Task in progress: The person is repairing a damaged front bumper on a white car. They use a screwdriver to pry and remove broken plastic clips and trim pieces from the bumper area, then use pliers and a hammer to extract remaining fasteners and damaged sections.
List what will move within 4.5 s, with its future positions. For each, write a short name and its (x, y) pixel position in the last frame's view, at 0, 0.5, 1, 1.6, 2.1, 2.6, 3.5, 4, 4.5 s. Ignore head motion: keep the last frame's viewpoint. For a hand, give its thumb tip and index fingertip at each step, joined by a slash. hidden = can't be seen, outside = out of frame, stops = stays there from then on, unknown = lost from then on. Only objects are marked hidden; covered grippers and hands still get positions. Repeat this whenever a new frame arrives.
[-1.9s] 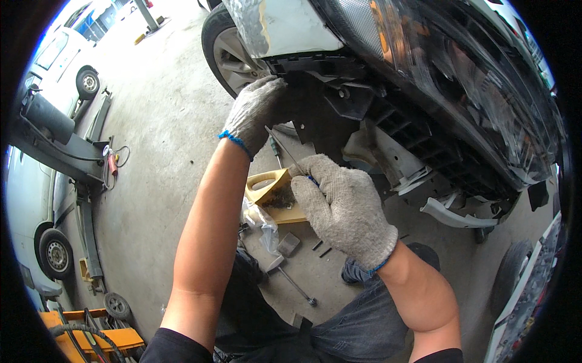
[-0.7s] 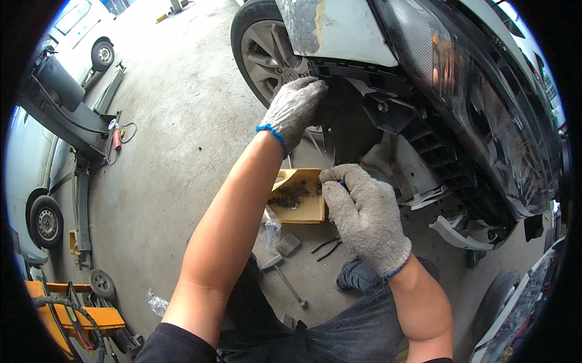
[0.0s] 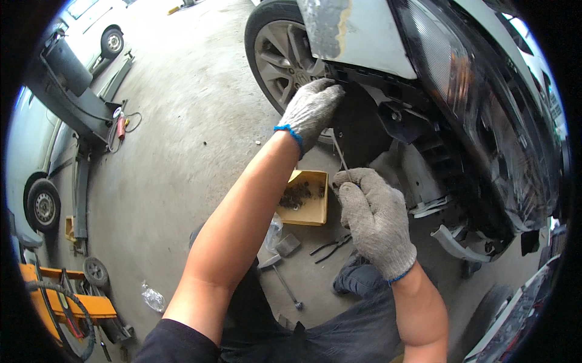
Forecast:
blue-handled flat screwdriver: (347, 172) (355, 171) (357, 170) (358, 171) (358, 97) (347, 72) (358, 69) (351, 69) (348, 67)
left hand: (343, 91)/(345, 92) (339, 93)/(343, 78) (342, 79)/(348, 76) (343, 74)/(346, 67) (342, 64)/(350, 59) (355, 73)/(361, 59) (365, 72)/(370, 65) (358, 70)/(361, 60) (359, 70)/(359, 58)
right hand: (348, 185)/(344, 183) (353, 187)/(349, 183) (357, 185)/(355, 171) (357, 187)/(355, 172) (362, 107)/(364, 90) (351, 81)/(351, 66) (357, 79)/(374, 76) (355, 82)/(361, 66) (350, 78)/(356, 65)

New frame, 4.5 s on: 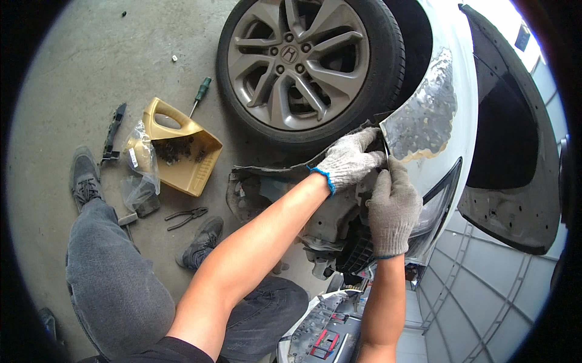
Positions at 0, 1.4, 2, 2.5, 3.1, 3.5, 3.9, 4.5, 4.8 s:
blue-handled flat screwdriver: (388, 159) (386, 150) (366, 141) (389, 152) (378, 134) (370, 140) (218, 212) (159, 241) (159, 241)
left hand: (383, 157)/(380, 136) (386, 156)/(378, 149) (378, 158)/(380, 152) (384, 161)/(383, 151) (391, 164)/(390, 162) (385, 157)/(384, 145) (371, 133)/(363, 131) (133, 143)/(134, 136) (166, 189)/(158, 193)
right hand: (386, 172)/(390, 161) (381, 168)/(386, 169) (365, 165)/(375, 159) (389, 177)/(394, 166) (383, 169)/(390, 169) (375, 175)/(381, 167) (196, 241)/(192, 236) (209, 240)/(208, 231) (298, 313)/(292, 309)

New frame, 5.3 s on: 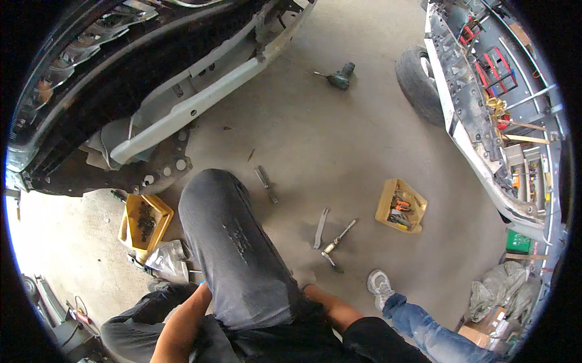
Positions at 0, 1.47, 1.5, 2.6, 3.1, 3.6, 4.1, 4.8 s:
metal locking pliers: hidden hidden hidden hidden (160, 244) (88, 277) (100, 272) (101, 278)
yellow tub of hand tools: (401, 206) (390, 212) (381, 212) hidden hidden hidden hidden hidden
left hand: (229, 271)/(227, 277) (217, 263)/(215, 269) (216, 264)/(214, 269) (222, 256)/(221, 256) (154, 274)/(132, 242) (107, 282)/(109, 272) (107, 280)/(121, 269) (102, 277)/(115, 262)
right hand: (288, 270)/(292, 271) (342, 216)/(359, 213) (332, 218)/(351, 214) (321, 203)/(333, 193) (157, 247)/(162, 220) (92, 290)/(93, 271) (105, 291)/(114, 278) (108, 286)/(108, 278)

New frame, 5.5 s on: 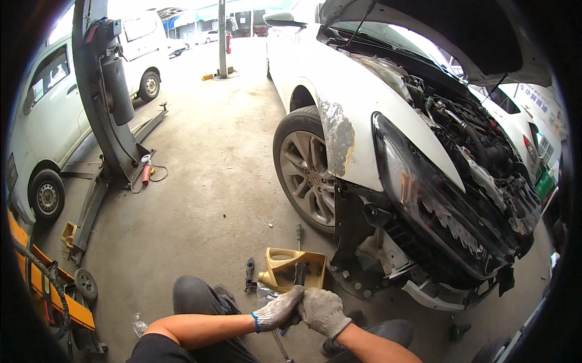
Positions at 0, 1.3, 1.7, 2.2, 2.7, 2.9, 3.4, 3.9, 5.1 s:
metal locking pliers: (299, 283) (303, 288) (305, 284) (308, 285) (310, 293) stops
left hand: (294, 287)/(301, 306) (316, 319)/(315, 302) (316, 320)/(315, 298) (316, 320)/(313, 294) (306, 319)/(303, 285) (307, 320)/(303, 287) (310, 323)/(309, 293) (310, 323)/(310, 296) (314, 324)/(314, 309)
right hand: (298, 302)/(307, 303) (307, 288)/(311, 280) (310, 286)/(313, 276) (311, 287)/(316, 279) (314, 285)/(317, 289) (314, 285)/(317, 291) (311, 287)/(317, 291) stops

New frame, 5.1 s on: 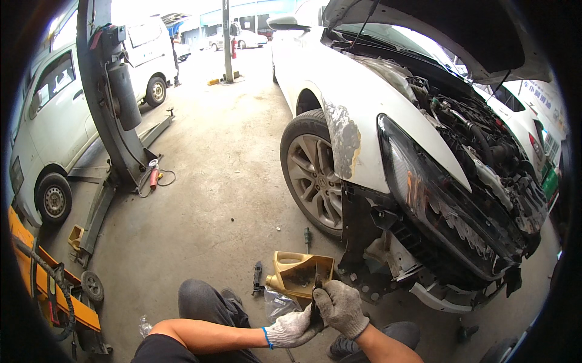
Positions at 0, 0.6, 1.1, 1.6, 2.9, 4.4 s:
metal locking pliers: (316, 295) (318, 297) (316, 299) (285, 274) (312, 194) (325, 184)
steel hammer: (288, 355) (288, 355) (288, 355) (288, 355) (282, 341) (336, 214)
left hand: (319, 327)/(320, 312) (319, 327)/(317, 308) (321, 319)/(324, 318) (295, 295)/(300, 289) (304, 205)/(300, 198) (324, 193)/(315, 191)
right hand: (315, 291)/(324, 297) (307, 295)/(326, 299) (318, 292)/(318, 292) (326, 291)/(327, 285) (281, 358)/(283, 360) (339, 238)/(331, 250)

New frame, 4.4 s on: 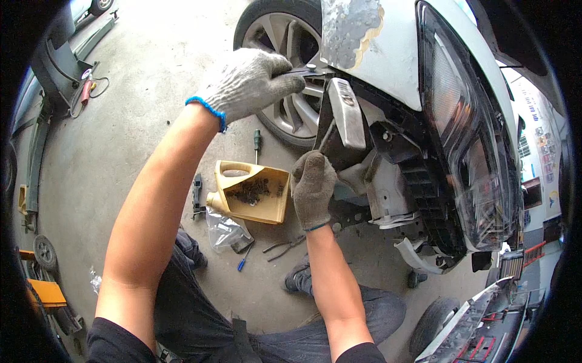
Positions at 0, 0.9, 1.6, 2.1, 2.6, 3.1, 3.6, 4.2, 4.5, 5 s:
metal locking pliers: (302, 72) (299, 71) (300, 70) (296, 68) (295, 67) (296, 70) (297, 69) (293, 69) (297, 71) (282, 65)
steel hammer: (335, 125) (341, 128) (338, 122) (320, 120) (313, 136) (329, 140) (340, 152) (311, 109) (310, 140) (307, 129)
black plastic bumper bracket: (381, 99) (381, 99) (381, 99) (381, 99) (381, 99) (381, 99) (381, 99) (381, 99) (381, 99) (356, 108)
left hand: (300, 84)/(283, 81) (298, 84)/(287, 79) (296, 83)/(286, 76) (289, 77)/(282, 74) (292, 76)/(284, 74) (290, 80)/(282, 75) (288, 82)/(279, 75) (290, 85)/(282, 77) (291, 82)/(281, 75) (274, 78)/(267, 70)
right hand: (314, 159)/(297, 173) (312, 157)/(287, 168) (306, 148)/(280, 160) (290, 149)/(266, 160) (277, 155)/(262, 163) (287, 153)/(267, 159) (287, 155)/(270, 160) (281, 146)/(268, 157) (265, 163)/(261, 160) (273, 143)/(261, 160)

